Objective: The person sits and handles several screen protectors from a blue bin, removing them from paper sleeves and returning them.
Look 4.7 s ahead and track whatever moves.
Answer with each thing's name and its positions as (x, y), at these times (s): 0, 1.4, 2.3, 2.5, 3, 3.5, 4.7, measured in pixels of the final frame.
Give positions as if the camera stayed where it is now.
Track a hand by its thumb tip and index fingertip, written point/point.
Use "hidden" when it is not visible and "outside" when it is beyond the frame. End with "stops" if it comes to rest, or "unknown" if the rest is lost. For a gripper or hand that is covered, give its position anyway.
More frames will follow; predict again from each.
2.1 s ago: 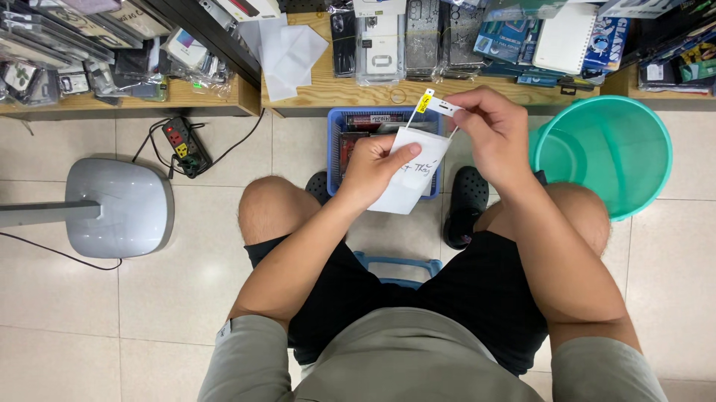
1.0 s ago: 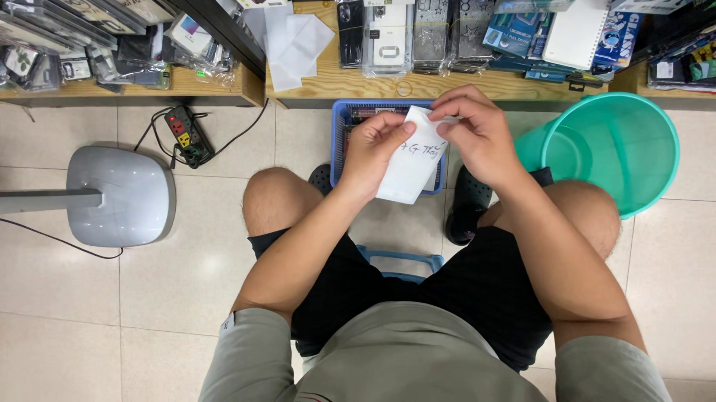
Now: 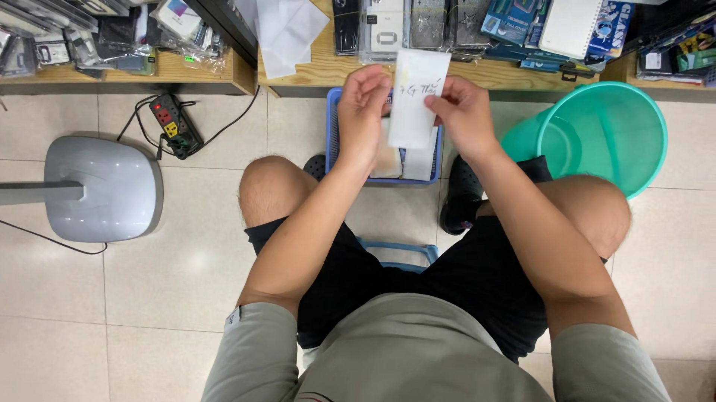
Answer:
white paper sleeve with handwritten words: (417, 98) (416, 138) stops
plain white paper sleeve: (387, 154) (390, 146) (408, 100) (406, 89) (411, 76) (391, 109) (437, 167)
left hand: (387, 82)/(381, 70) (379, 108)/(370, 85) (384, 88)/(390, 90) (382, 82)/(386, 88) (388, 77)/(387, 86) (349, 72)/(418, 79) (420, 121)/(473, 148)
right hand: (426, 98)/(427, 92) (383, 163)/(406, 151) (395, 146)/(395, 155) (405, 146)/(412, 143) (417, 140)/(426, 130) (401, 174)/(407, 161) (480, 111)/(475, 114)

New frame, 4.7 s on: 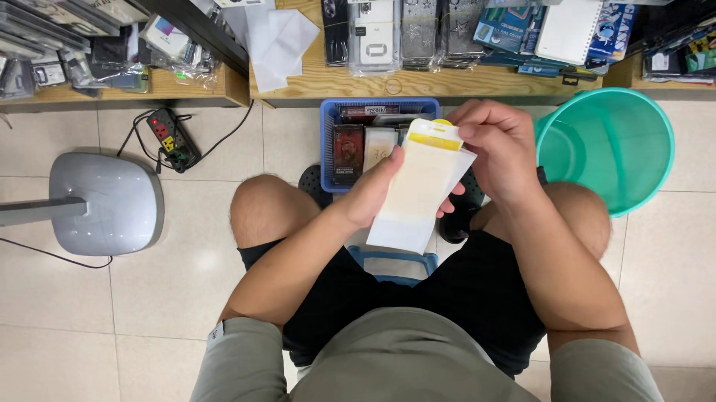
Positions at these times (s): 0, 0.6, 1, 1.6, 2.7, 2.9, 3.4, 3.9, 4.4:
plain white paper sleeve: (416, 197) (408, 190) (402, 190) (390, 178) (377, 165) (400, 185) (384, 165) (364, 159) (369, 158)
yellow-backed screen protector: (425, 162) (459, 119) (408, 162) (391, 152) (373, 141) (405, 163) (385, 146) (359, 133) (363, 137)
left hand: (399, 147)/(457, 171) (397, 131)/(449, 156) (383, 128)/(435, 136) (357, 122)/(406, 116) (340, 112)/(399, 114) (383, 128)/(428, 132) (359, 111)/(399, 92) (322, 101)/(378, 95) (326, 101)/(386, 99)
right hand: (464, 132)/(460, 135) (515, 84)/(518, 86) (441, 115)/(437, 114) (414, 178)/(392, 123) (397, 238)/(376, 195) (416, 173)/(416, 104) (373, 214)/(357, 158) (376, 235)/(354, 191) (394, 243)/(371, 203)

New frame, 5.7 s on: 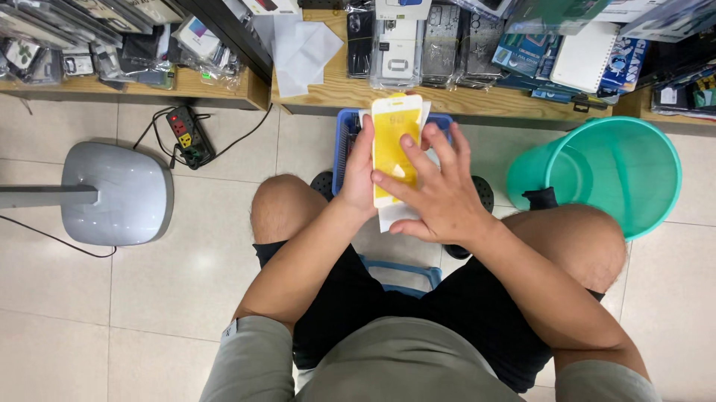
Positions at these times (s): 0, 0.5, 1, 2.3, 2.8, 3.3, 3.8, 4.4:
plain white paper sleeve: (397, 170) (390, 161) (397, 151) (396, 147) (393, 140) (415, 131) (426, 151) (428, 176)
yellow-backed screen protector: (397, 150) (382, 141) (420, 133) (503, 109) (501, 125) (540, 101) (505, 113) (445, 154)
left hand: (368, 114)/(415, 118) (342, 104)/(401, 98) (391, 101)/(424, 98) (396, 114)/(406, 130) (392, 120)/(400, 126) (413, 134)/(417, 129) (434, 151)/(438, 145) (446, 157)/(434, 175)
right hand: (388, 235)/(369, 182) (409, 219)/(403, 173) (414, 180)/(436, 116) (540, 132)/(479, 109) (533, 160)/(474, 120) (530, 140)/(547, 75) (469, 129)/(586, 77) (483, 133)/(476, 107)

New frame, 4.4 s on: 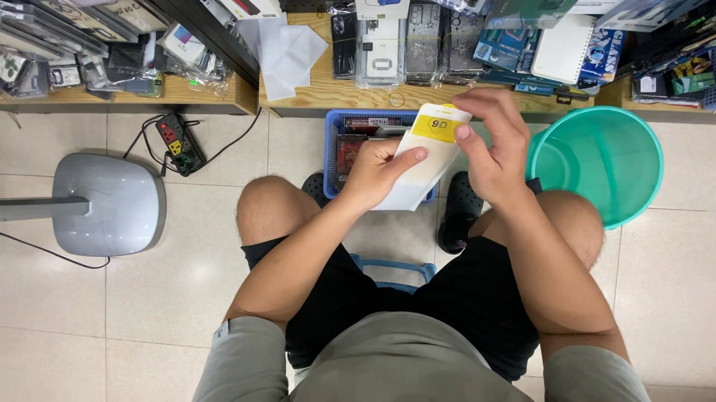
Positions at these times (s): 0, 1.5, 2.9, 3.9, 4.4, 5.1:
plain white paper sleeve: (415, 171) (401, 145) (417, 180) (417, 180) (417, 180) hidden
white paper sleeve marked 7G: hidden hidden (383, 168) (403, 129) (418, 134) (437, 187)
yellow-backed screen protector: hidden hidden hidden hidden (410, 107) (437, 157)
left hand: (428, 150)/(417, 169) (386, 110)/(391, 103) (347, 119)/(339, 104) (404, 119)/(396, 128) (420, 125)/(415, 127) (434, 170)/(466, 161)
right hand: (461, 124)/(454, 99) (418, 134)/(418, 130) (378, 177)/(400, 165) (402, 176)/(404, 174) (406, 169)/(409, 169) (482, 129)/(476, 132)

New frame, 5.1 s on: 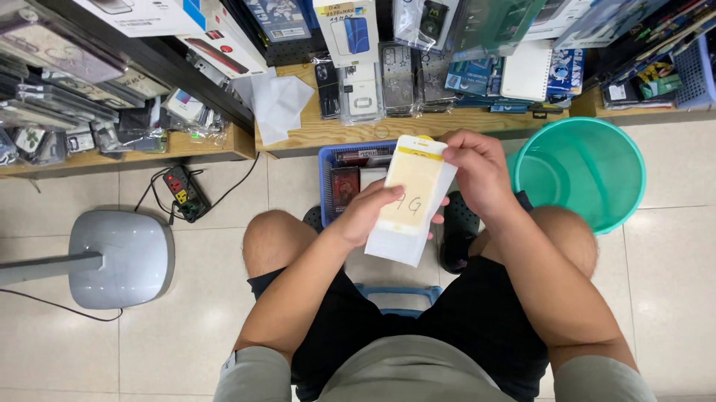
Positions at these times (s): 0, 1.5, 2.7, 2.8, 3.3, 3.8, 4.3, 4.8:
white paper sleeve marked 7G: (409, 209) (383, 191) (378, 190) (377, 185) (357, 168) (348, 169) (369, 182) (384, 199)
yellow-backed screen protector: (412, 181) (380, 176) (380, 181) (379, 179) (358, 162) (350, 162) (368, 176) (387, 192)
left hand: (404, 193)/(435, 182) (361, 154)/(401, 152) (361, 159)/(395, 152) (357, 156)/(392, 150) (327, 141)/(374, 134) (318, 145)/(363, 134) (341, 155)/(387, 146) (361, 169)/(405, 169)
right hand: (448, 152)/(444, 155) (396, 215)/(373, 160) (378, 225)/(361, 176) (375, 230)/(358, 182) (370, 256)/(346, 218) (376, 253)/(352, 216) (378, 256)/(352, 222) (392, 226)/(367, 188)

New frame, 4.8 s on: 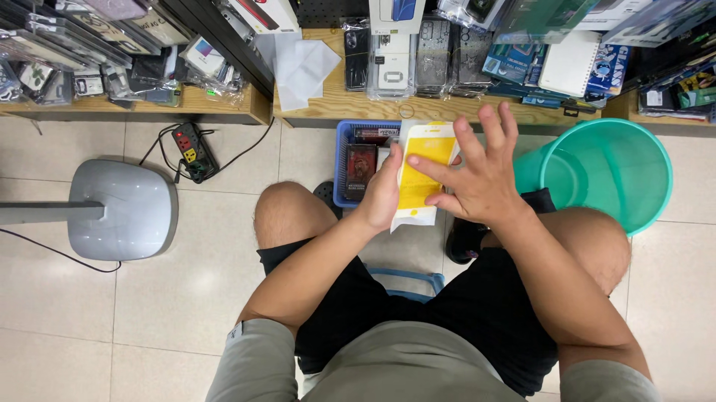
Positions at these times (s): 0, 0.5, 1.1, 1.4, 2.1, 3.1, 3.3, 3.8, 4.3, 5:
white paper sleeve marked 7G: (421, 176) (426, 179) (402, 158) (374, 143) (393, 140) (396, 144) (397, 145) (398, 145) (400, 144) (432, 145)
yellow-backed screen protector: (425, 170) (427, 175) (401, 150) (372, 132) (433, 135) (496, 111) (493, 112) (495, 124) (477, 122) (517, 112)
left hand: (402, 142)/(447, 148) (405, 149)/(442, 158) (376, 117)/(420, 121) (336, 107)/(387, 98) (379, 112)/(408, 105) (383, 120)/(400, 122) (385, 121)/(400, 122) (385, 122)/(402, 123) (393, 125)/(399, 133) (422, 151)/(427, 150)
right hand: (427, 206)/(406, 163) (434, 182)/(435, 119) (414, 199)/(412, 139) (396, 230)/(388, 173) (434, 163)/(452, 106) (533, 120)/(473, 113) (531, 121)/(471, 113) (522, 134)/(481, 112) (506, 142)/(470, 111) (497, 123)/(580, 79)

